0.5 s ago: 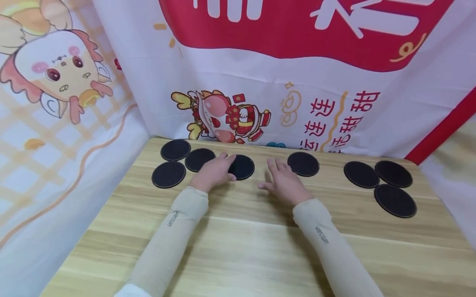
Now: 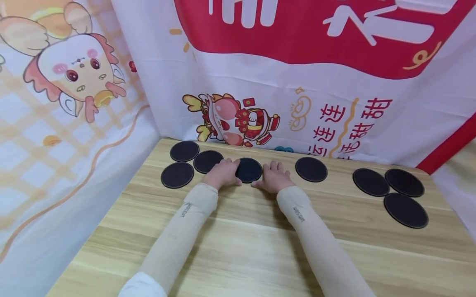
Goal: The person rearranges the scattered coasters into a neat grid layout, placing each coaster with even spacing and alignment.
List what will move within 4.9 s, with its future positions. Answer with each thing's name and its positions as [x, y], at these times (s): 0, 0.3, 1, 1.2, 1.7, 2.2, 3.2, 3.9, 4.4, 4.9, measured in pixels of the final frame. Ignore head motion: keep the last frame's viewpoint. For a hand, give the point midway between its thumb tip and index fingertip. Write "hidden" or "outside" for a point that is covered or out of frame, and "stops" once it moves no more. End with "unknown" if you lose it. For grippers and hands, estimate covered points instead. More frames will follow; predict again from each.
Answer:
round blue-black coaster: [248, 170] [249, 170] [247, 168] [245, 166] [248, 161] [246, 160] [241, 170] [230, 191] [225, 199] [225, 199]
left hand: [237, 171] [239, 170] [234, 167] [233, 164] [235, 160] [234, 156] [230, 165] [222, 184] [217, 191] [216, 192]
right hand: [255, 175] [253, 174] [252, 171] [251, 167] [254, 157] [255, 155] [251, 165] [238, 188] [232, 197] [232, 198]

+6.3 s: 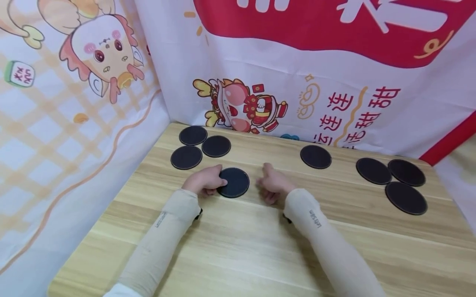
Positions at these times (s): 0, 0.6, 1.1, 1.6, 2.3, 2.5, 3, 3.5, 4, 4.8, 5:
round black coaster: [315, 157] [315, 157] [315, 156] [314, 157] [312, 151] [311, 150] [308, 151] [303, 152] [299, 156] [287, 166] [282, 170]
left hand: [223, 176] [272, 154] [297, 149] [296, 151] [295, 149] [294, 146] [292, 145] [289, 146] [284, 150] [273, 159] [269, 164]
right hand: [258, 172] [325, 162] [327, 158] [324, 157] [322, 151] [320, 149] [317, 149] [312, 151] [308, 155] [296, 163] [291, 167]

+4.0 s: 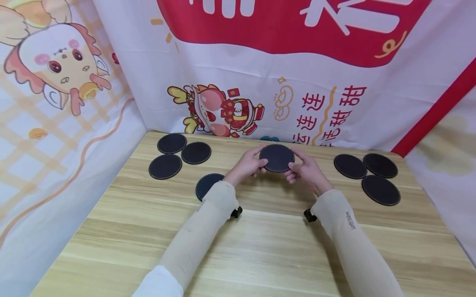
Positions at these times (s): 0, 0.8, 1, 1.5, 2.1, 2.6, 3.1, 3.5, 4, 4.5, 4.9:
round black coaster: [277, 158] [265, 168] [260, 173] [252, 184] [248, 190] stops
left hand: [262, 152] [252, 162] [248, 167] [241, 178] [238, 185] [237, 187] [237, 185] stops
right hand: [286, 156] [275, 164] [270, 169] [260, 180] [255, 187] stops

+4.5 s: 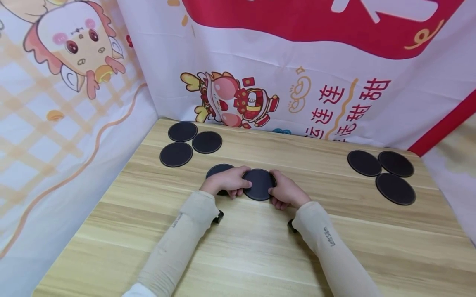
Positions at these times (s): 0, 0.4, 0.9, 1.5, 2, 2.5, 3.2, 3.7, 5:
round black coaster: [176, 154] [176, 154] [176, 154] [176, 154] [176, 155] [178, 157] [182, 154] [188, 148] [226, 141]
left hand: [249, 175] [248, 175] [246, 172] [192, 153] [169, 152] [169, 152] [168, 155] [173, 145] [209, 137]
right hand: [265, 180] [264, 181] [264, 179] [256, 170] [222, 165] [190, 167] [191, 157] [199, 149] [236, 139]

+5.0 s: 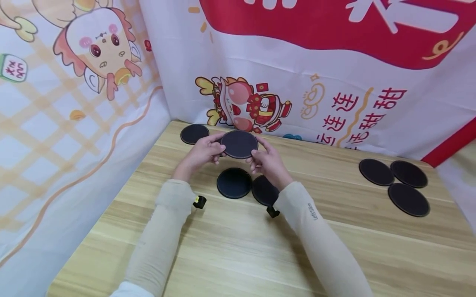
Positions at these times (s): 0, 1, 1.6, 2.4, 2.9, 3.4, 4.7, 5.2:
round black coaster: [239, 144] [271, 159] [289, 170] [308, 181] [317, 191] [318, 197] stops
left hand: [223, 140] [252, 153] [269, 162] [287, 174] [295, 184] [293, 186] [293, 189] [292, 185]
right hand: [249, 143] [279, 157] [295, 167] [313, 180] [320, 189] [319, 195] [316, 195] [312, 191]

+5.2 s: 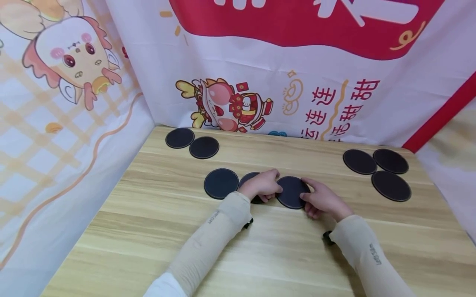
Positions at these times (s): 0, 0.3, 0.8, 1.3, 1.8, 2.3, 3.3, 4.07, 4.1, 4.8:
round black coaster: [204, 148] [204, 148] [208, 149] [225, 152] [227, 151] [233, 146] [248, 141] [259, 143] [259, 143] [271, 148]
left hand: [277, 181] [253, 162] [228, 150] [214, 147] [211, 150] [218, 144] [231, 134] [242, 135] [243, 135] [255, 140]
right hand: [296, 186] [285, 183] [268, 174] [249, 157] [237, 153] [244, 145] [257, 139] [269, 142] [269, 142] [280, 146]

